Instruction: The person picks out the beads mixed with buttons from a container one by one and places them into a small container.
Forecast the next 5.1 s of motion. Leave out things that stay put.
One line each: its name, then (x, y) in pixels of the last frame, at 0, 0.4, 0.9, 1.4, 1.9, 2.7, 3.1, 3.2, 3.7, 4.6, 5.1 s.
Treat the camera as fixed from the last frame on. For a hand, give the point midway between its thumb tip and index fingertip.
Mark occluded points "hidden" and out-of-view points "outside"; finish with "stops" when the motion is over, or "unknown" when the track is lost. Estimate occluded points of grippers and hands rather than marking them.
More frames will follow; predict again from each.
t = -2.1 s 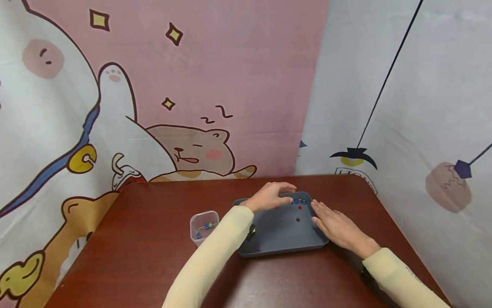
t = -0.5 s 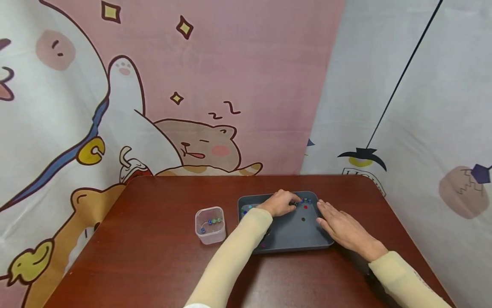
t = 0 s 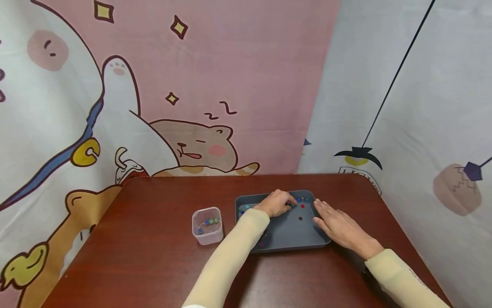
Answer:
green glass marble: (294, 205) (294, 205) (294, 204) (295, 194) (285, 190) (235, 193) (221, 203) (218, 205) (211, 214) hidden hidden
left hand: (301, 206) (301, 207) (301, 205) (301, 195) (292, 192) (243, 195) (229, 204) (226, 207) (218, 216) (214, 223) (224, 214)

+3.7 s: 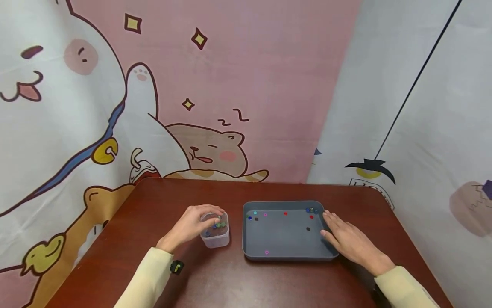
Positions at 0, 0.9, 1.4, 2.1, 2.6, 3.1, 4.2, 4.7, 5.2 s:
left hand: (226, 219) (222, 226) (232, 218) (285, 208) (301, 197) (315, 203) (317, 212) (314, 214) (315, 218)

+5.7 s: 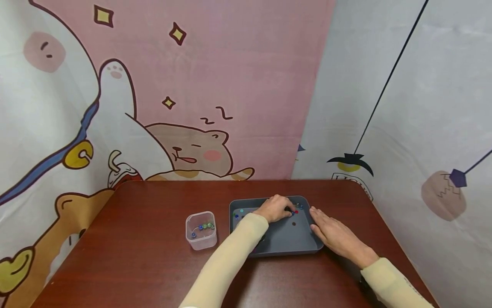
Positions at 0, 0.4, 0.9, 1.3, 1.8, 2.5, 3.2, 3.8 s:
blue glass marble: (292, 212) (292, 210) (288, 197) (277, 184) (247, 185) (208, 209) (199, 226) hidden
left hand: (300, 213) (298, 210) (295, 199) (285, 186) (256, 188) (217, 211) (206, 227) (204, 225)

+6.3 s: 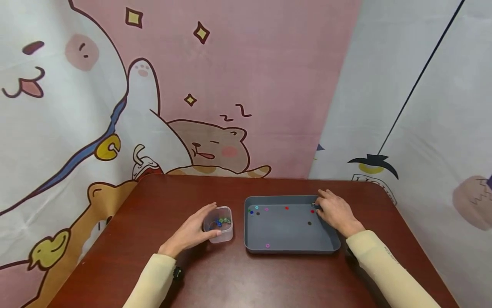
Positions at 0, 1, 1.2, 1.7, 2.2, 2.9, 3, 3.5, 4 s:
pale clear glass marble: (314, 204) (310, 199) (304, 199) (279, 203) (249, 210) (228, 216) (227, 217) hidden hidden
right hand: (323, 209) (316, 203) (310, 203) (284, 206) (254, 213) (232, 218) (232, 218) (237, 218) (273, 204)

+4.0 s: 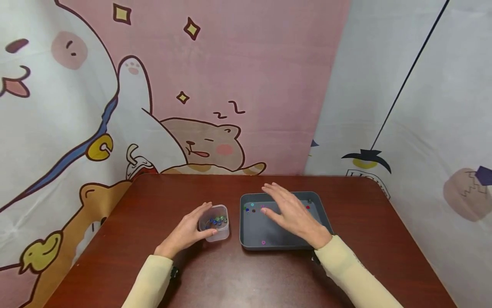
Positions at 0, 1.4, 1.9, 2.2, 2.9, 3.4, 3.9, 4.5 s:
dark teal glass marble: (310, 201) (310, 201) (310, 201) (309, 201) (309, 197) (300, 194) (274, 201) (235, 216)
right hand: (268, 201) (315, 202) (316, 203) (316, 204) (315, 201) (307, 198) (280, 203) (241, 218)

